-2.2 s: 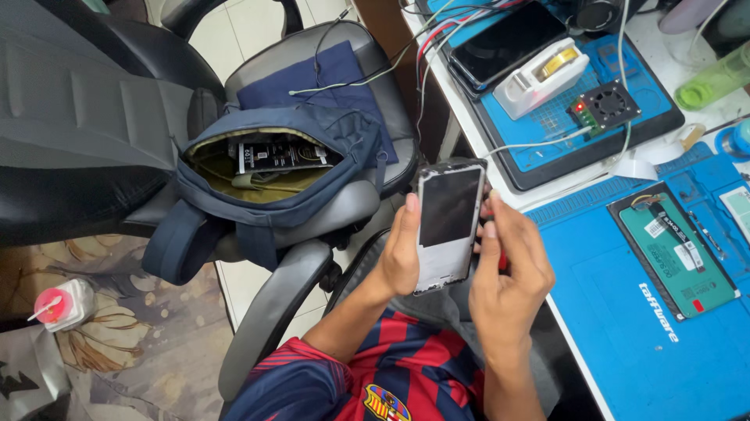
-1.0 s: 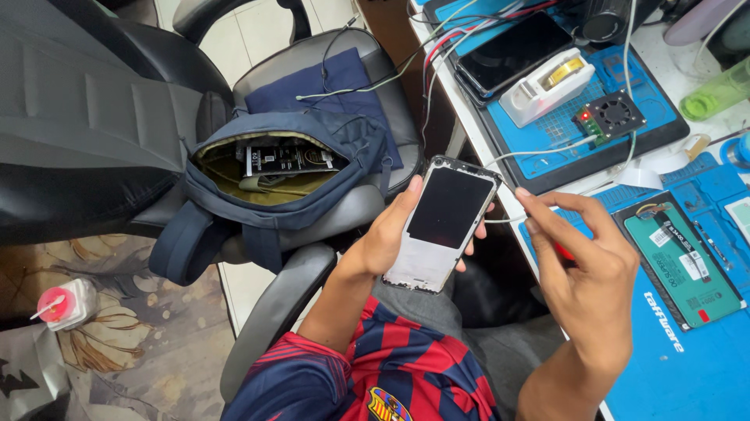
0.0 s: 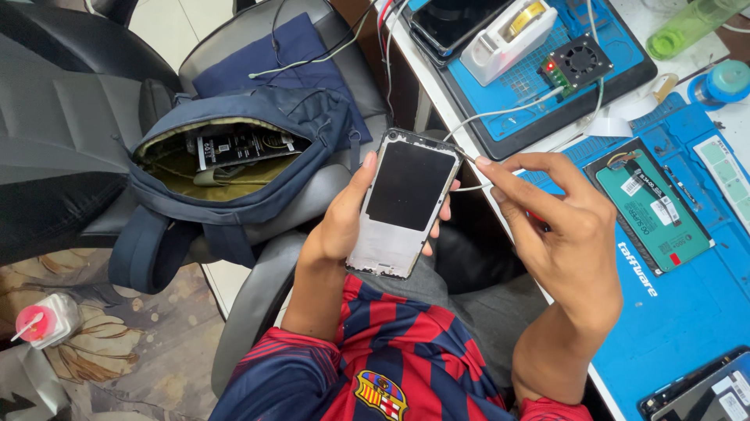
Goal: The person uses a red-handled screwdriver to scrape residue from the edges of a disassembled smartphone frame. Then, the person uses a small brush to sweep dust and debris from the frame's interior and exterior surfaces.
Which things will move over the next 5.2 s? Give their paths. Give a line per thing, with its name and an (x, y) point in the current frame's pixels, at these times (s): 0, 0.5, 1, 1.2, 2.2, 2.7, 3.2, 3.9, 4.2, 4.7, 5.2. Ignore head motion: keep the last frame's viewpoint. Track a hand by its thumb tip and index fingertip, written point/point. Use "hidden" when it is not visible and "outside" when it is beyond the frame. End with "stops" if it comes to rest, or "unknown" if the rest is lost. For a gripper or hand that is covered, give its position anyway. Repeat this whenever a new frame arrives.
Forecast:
disassembled smartphone frame: (403, 203) (403, 210) (404, 213) (406, 213) (355, 148) (337, 168) (344, 130) (411, 138) (423, 139) (471, 143) (565, 166)
red and black screwdriver: (534, 215) (530, 215) (538, 220) (534, 219) (488, 243) (482, 243) (543, 217) (600, 152) (598, 149) (636, 167) (728, 226)
left hand: (367, 149)/(448, 177) (373, 155)/(450, 187) (374, 158)/(450, 189) (376, 159)/(451, 190) (273, 146)/(372, 96) (254, 218)/(322, 111) (263, 157)/(352, 70) (347, 190)/(433, 102) (359, 188)/(447, 110) (415, 189)/(488, 104) (510, 186)/(588, 130)
right hand: (503, 196)/(486, 161) (496, 200)/(482, 169) (501, 201)/(485, 171) (501, 202)/(485, 171) (475, 232)/(471, 200) (468, 234)/(467, 203) (516, 209)/(545, 166) (591, 165)/(619, 137) (585, 156)/(612, 134) (622, 161)/(656, 161) (708, 211)/(748, 219)

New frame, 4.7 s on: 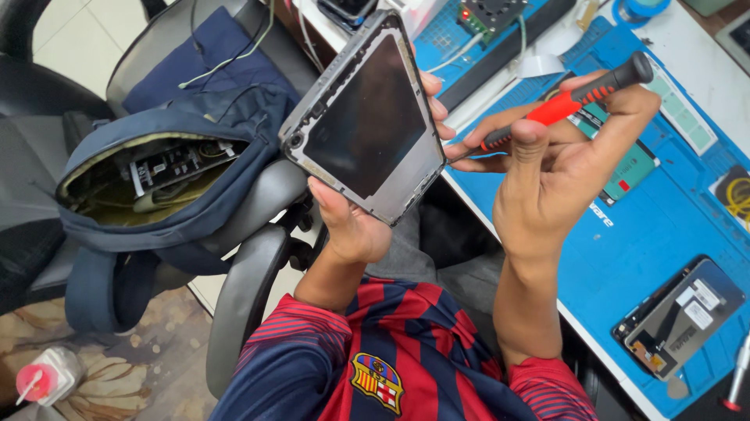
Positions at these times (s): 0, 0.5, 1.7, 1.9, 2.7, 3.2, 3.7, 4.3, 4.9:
disassembled smartphone frame: (370, 123) (477, 126) (595, 116) (606, 115) (656, 119) (650, 122) (631, 113) (377, 76) (339, 89)
red and black screwdriver: (548, 112) (656, 153) (748, 255) (712, 247) outside outside outside (541, 131) (514, 121)
left hand: (306, 188)/(390, 75) (413, 161)/(503, 81) (528, 90)/(639, 75) (537, 81)/(651, 70) (587, 64)/(718, 82) (586, 63)/(715, 83) (563, 53)/(695, 66) (299, 49)/(400, 14) (255, 71)/(347, 30)
right hand: (530, 110)/(569, 101) (632, 142)/(676, 141) (743, 243)/outside (704, 248)/(747, 239) outside outside outside (531, 137)/(562, 99) (502, 130)/(530, 81)

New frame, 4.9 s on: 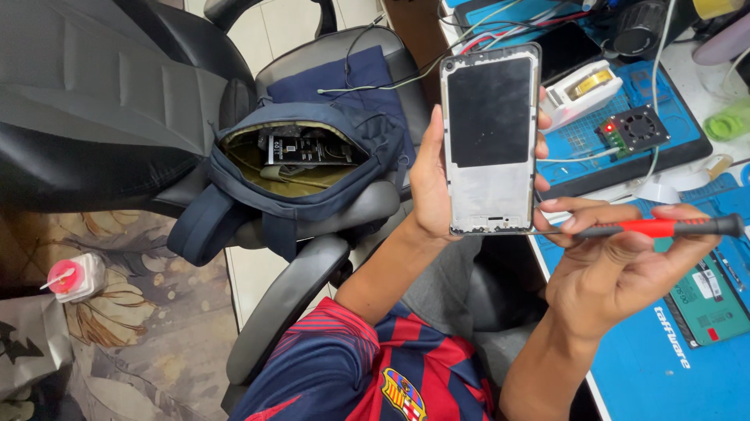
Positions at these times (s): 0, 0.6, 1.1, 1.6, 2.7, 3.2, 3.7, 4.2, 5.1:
disassembled smartphone frame: (491, 143) (482, 139) (482, 139) (482, 138) (454, 135) (449, 136) (464, 140) (475, 150) (478, 148)
red and black screwdriver: (640, 228) (590, 226) (583, 229) (572, 231) (518, 294) (515, 300) (510, 291) (508, 283) (492, 272)
left hand: (431, 103)/(522, 102) (423, 102)/(518, 93) (423, 102)/(513, 96) (424, 102)/(511, 95) (394, 114)/(474, 90) (383, 125)/(463, 92) (397, 122)/(481, 95) (407, 129)/(500, 97) (418, 131)/(509, 106)
right hand: (632, 232)/(663, 202) (578, 228)/(614, 203) (567, 233)/(605, 204) (557, 233)/(589, 215) (508, 294)/(541, 289) (508, 295)/(535, 290) (488, 278)/(515, 272) (480, 267)/(500, 256) (471, 255)/(483, 243)

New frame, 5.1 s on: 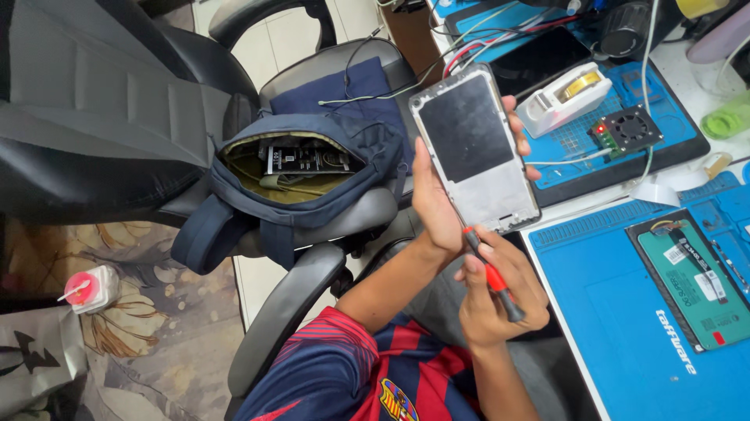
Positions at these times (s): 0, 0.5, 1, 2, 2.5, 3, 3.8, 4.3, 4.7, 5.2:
disassembled smartphone frame: (475, 152) (487, 159) (491, 162) (514, 185) (498, 175) (507, 185) (508, 194) (509, 198) (502, 197) (500, 199)
red and black screwdriver: (491, 274) (502, 283) (495, 272) (498, 241) (490, 254) (491, 237) (486, 233) (497, 232) (493, 231) (485, 237)
left hand: (415, 136)/(503, 110) (429, 140)/(517, 126) (431, 143)/(521, 128) (455, 163)/(543, 147) (440, 157)/(530, 141) (450, 165)/(538, 158) (452, 181)/(541, 168) (456, 186)/(540, 170) (451, 187)/(535, 170) (446, 188)/(534, 174)
right hand: (470, 257)/(482, 245) (486, 261)/(493, 248) (483, 255)/(496, 240) (492, 232)/(503, 214) (484, 248)/(493, 229) (484, 231)/(495, 211) (483, 230)/(490, 207) (496, 224)/(502, 198) (492, 226)/(496, 202) (481, 231)/(488, 206)

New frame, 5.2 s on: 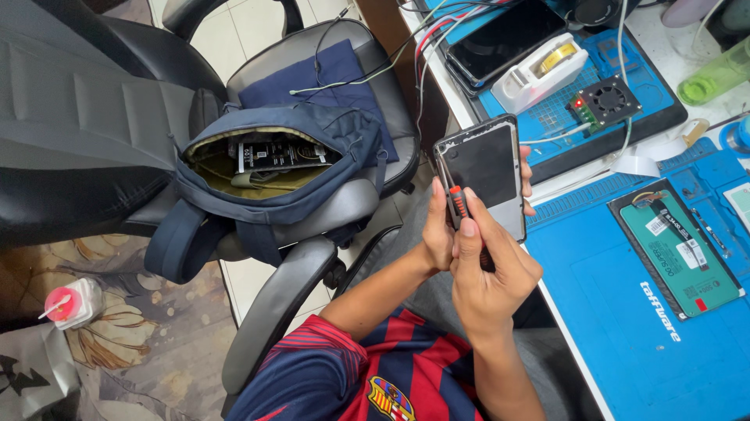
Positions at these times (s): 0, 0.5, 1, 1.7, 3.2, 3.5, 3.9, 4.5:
disassembled smartphone frame: (483, 184) (484, 184) (479, 187) (485, 192) (508, 189) (524, 188) (542, 192) (529, 187)
red and black screwdriver: (469, 225) (478, 219) (463, 228) (473, 226) (507, 229) (525, 225) (542, 227) (527, 223)
left hand: (426, 177)/(516, 154) (429, 180)/(516, 154) (425, 179)/(514, 156) (436, 181)/(516, 161) (456, 175)/(538, 162) (474, 175)/(558, 169) (493, 176)/(580, 174) (475, 177)/(567, 174)
right hand: (464, 218)/(470, 192) (476, 215)/(483, 189) (457, 223)/(470, 195) (469, 219)/(478, 196) (505, 223)/(514, 201) (520, 217)/(533, 195) (543, 216)/(554, 194) (525, 219)/(533, 196)

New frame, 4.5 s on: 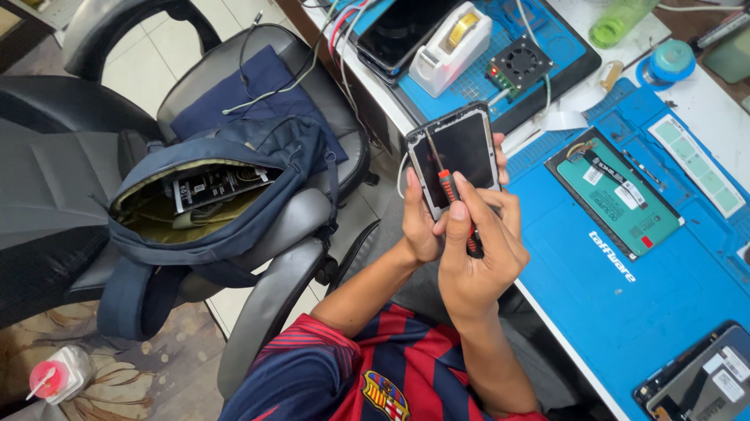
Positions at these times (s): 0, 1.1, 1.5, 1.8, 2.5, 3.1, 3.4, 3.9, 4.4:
disassembled smartphone frame: (457, 167) (400, 174) (398, 173) (400, 174) (431, 205) (433, 223) (447, 227) (446, 219) (440, 172)
red and black screwdriver: (457, 206) (398, 210) (399, 212) (401, 211) (489, 200) (542, 186) (568, 131) (515, 130) (419, 189)
left hand: (400, 170)/(493, 145) (344, 182)/(431, 143) (345, 184)/(428, 140) (343, 181)/(431, 145) (382, 186)/(454, 181) (402, 186)/(468, 199) (420, 187)/(485, 203) (407, 174)/(484, 190) (357, 142)/(459, 162)
right hand: (454, 202)/(458, 178) (394, 206)/(394, 183) (394, 207)/(394, 185) (398, 205)/(397, 181) (471, 186)/(469, 167) (509, 166)/(535, 163) (541, 120)/(572, 121) (488, 131)/(514, 123) (395, 203)/(408, 185)

